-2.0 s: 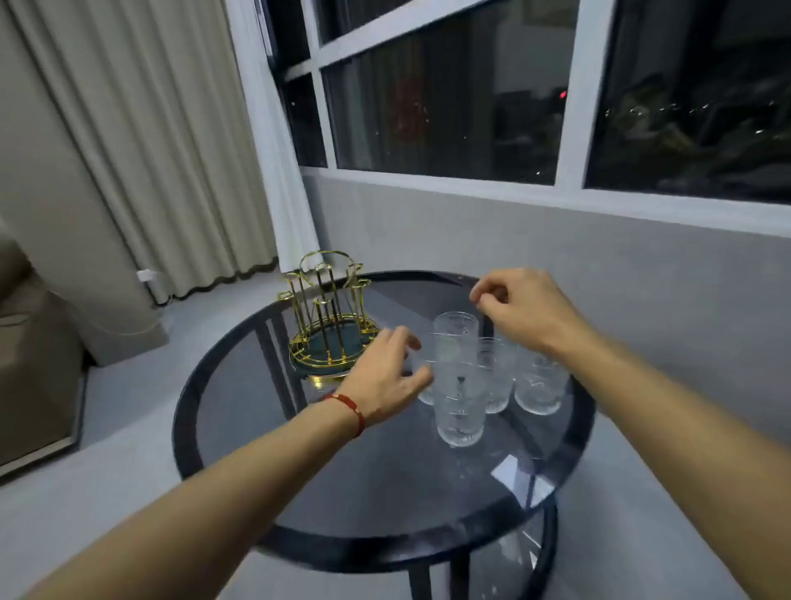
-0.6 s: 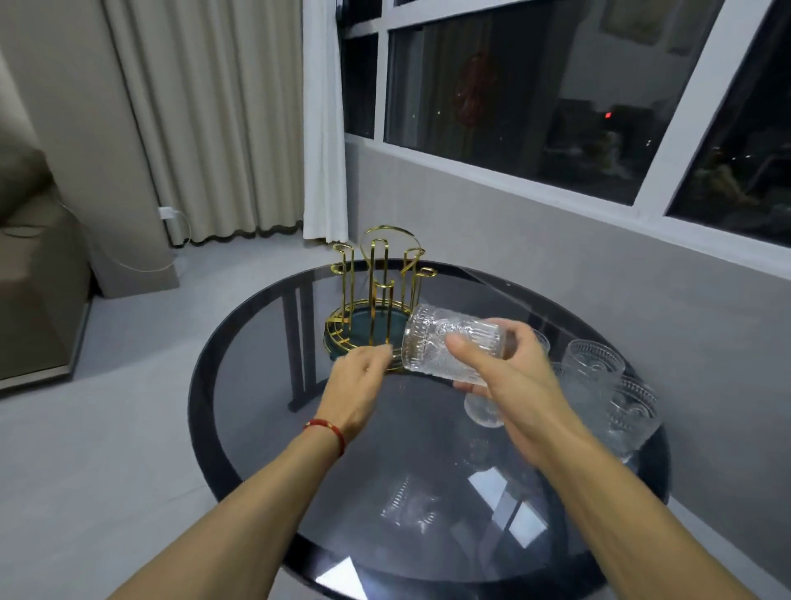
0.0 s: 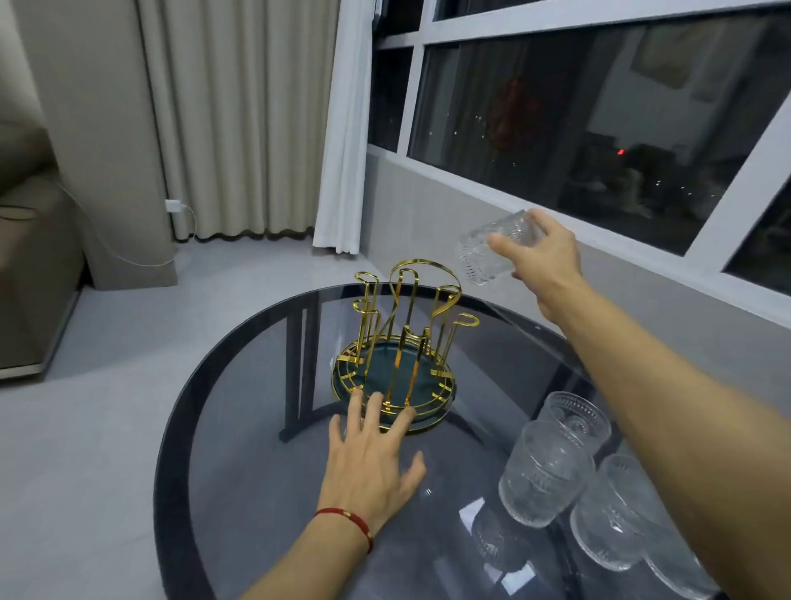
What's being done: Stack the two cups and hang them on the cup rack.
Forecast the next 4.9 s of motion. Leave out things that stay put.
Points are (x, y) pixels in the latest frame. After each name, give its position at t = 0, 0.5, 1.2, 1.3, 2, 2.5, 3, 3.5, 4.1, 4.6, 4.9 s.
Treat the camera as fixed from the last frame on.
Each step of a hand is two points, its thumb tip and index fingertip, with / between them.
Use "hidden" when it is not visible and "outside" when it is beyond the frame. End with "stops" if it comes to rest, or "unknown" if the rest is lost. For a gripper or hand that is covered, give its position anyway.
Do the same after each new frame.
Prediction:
clear patterned glass cup: (497, 247) (410, 277) (406, 299) stops
clear patterned glass cup: (544, 475) (544, 475) (544, 475) (544, 475) (554, 466) (483, 456) (503, 430) (521, 251) (370, 256) (360, 299) (355, 303)
left hand: (419, 450)/(409, 407) (419, 451)/(410, 405) (415, 451)/(409, 406) (413, 450)/(406, 406) (599, 505)/(521, 411) (520, 455)/(450, 411) (423, 432)/(425, 420) (418, 459)/(415, 411) (412, 460)/(412, 407) stops
right hand: (490, 234)/(532, 210) (407, 275)/(405, 241) (418, 266)/(399, 262) (432, 255)/(414, 252) (634, 490)/(623, 461) (546, 490)/(538, 478) (523, 427)/(524, 410) (523, 239)/(573, 220) (359, 237)/(383, 202) (356, 296)/(356, 251) (364, 292)/(358, 254)

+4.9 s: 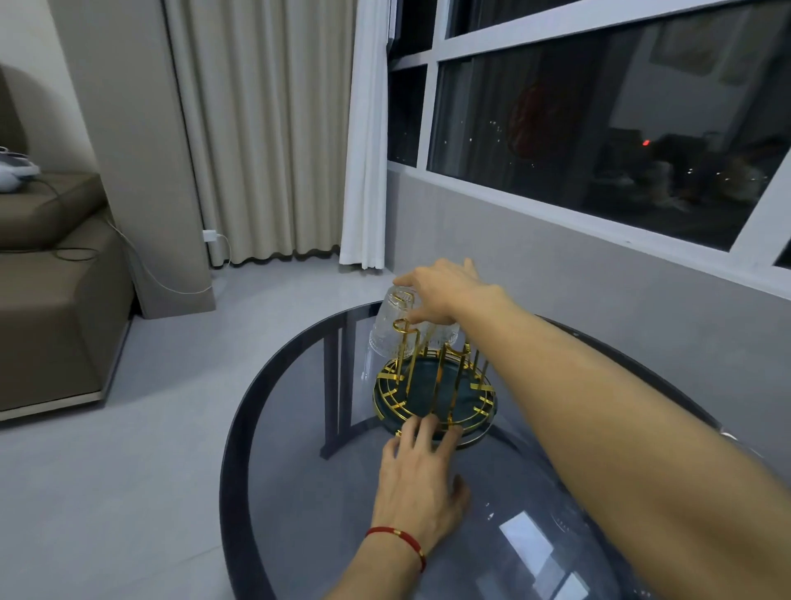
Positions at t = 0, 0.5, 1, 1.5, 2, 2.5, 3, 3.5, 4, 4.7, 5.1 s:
clear patterned glass cup: (684, 535) (684, 535) (684, 535) (666, 538) (567, 488) (597, 434) (531, 296) (509, 294) (484, 323) stops
left hand: (460, 478)/(458, 425) (455, 474)/(448, 426) (760, 588)/(666, 470) (721, 569)/(627, 468) (588, 508)/(527, 456) (472, 461)/(452, 420) (470, 473)/(454, 425) (468, 469)/(455, 423) (467, 469)/(454, 421) (463, 467)/(450, 422) (551, 512)/(539, 449)
right hand: (403, 312)/(394, 275) (593, 504)/(574, 477) outside (758, 560)/(745, 541) (613, 483)/(588, 475) (624, 423)/(642, 392) (525, 271)/(558, 255) (510, 278)/(516, 255) (494, 322)/(482, 283) (605, 336)/(588, 300) (790, 526)/outside

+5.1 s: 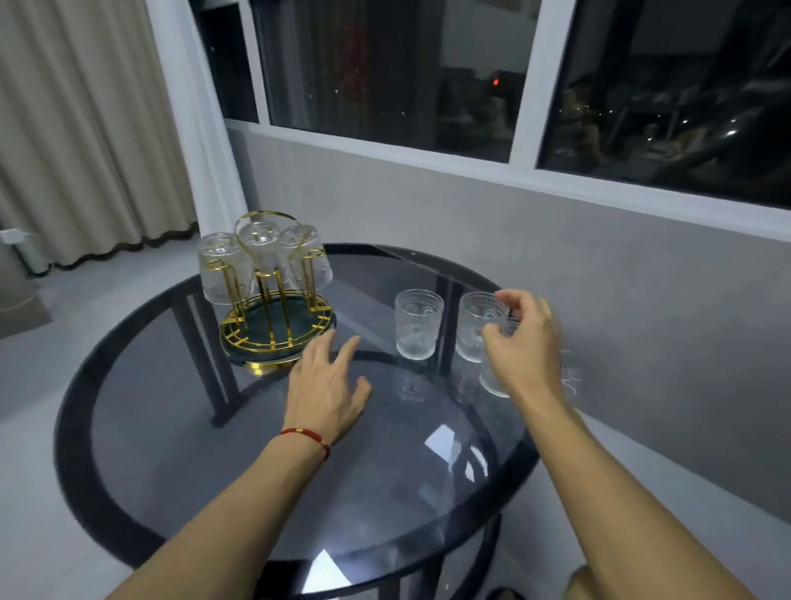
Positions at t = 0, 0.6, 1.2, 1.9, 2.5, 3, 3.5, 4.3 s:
clear patterned glass cup: (501, 365) (518, 366) (414, 355) (325, 261) (224, 253) (226, 289) stops
left hand: (365, 377)/(354, 337) (447, 379)/(441, 347) (420, 348)/(388, 322) (306, 369)/(292, 337) (300, 374)/(288, 339) (300, 375)/(289, 341) (302, 379)/(293, 344) (446, 323)/(395, 288)
right hand: (493, 329)/(497, 296) (491, 373)/(524, 354) (411, 376)/(418, 326) (326, 252)/(361, 220) (192, 234)/(226, 198) (196, 270)/(227, 236) (238, 263)/(251, 247) (445, 347)/(443, 342)

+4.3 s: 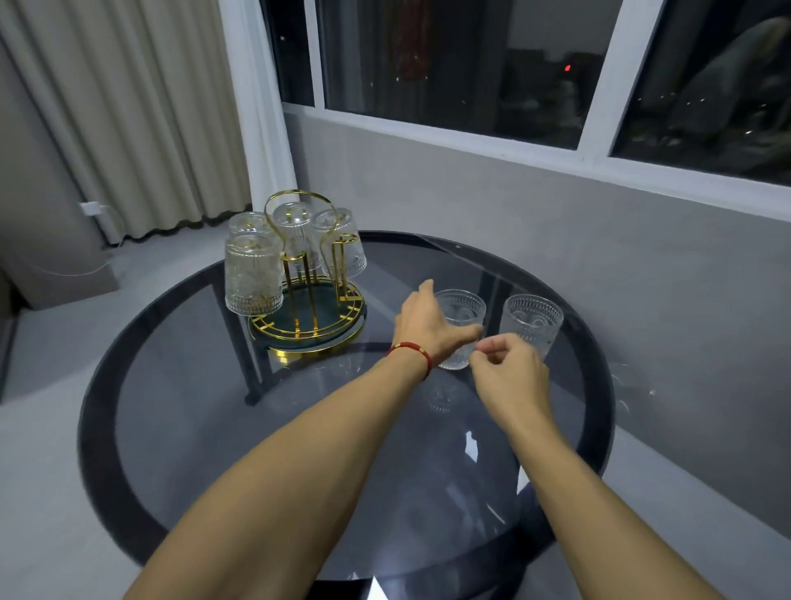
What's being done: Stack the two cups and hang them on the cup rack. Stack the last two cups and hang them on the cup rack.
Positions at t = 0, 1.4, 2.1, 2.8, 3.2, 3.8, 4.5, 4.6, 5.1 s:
clear patterned glass cup: (457, 328) (338, 238) (328, 265) stops
clear patterned glass cup: (530, 328) (530, 328) (530, 328) (530, 328) (512, 337) (368, 344) (291, 244) (287, 246) (286, 274)
left hand: (482, 326)/(428, 283) (323, 360)/(312, 331) (320, 363)/(311, 331) (350, 377)/(347, 342) (383, 374)/(377, 342) (352, 314)/(339, 312) (312, 354)/(300, 331) (311, 355)/(299, 332) (320, 361)/(301, 332)
right hand: (479, 355)/(477, 348) (330, 223)/(379, 189) (328, 271)/(355, 216) (507, 360)/(564, 346) (480, 340)/(529, 325) (388, 333)/(383, 343) (276, 225)/(309, 179) (269, 228)/(301, 181) (260, 247)/(282, 221)

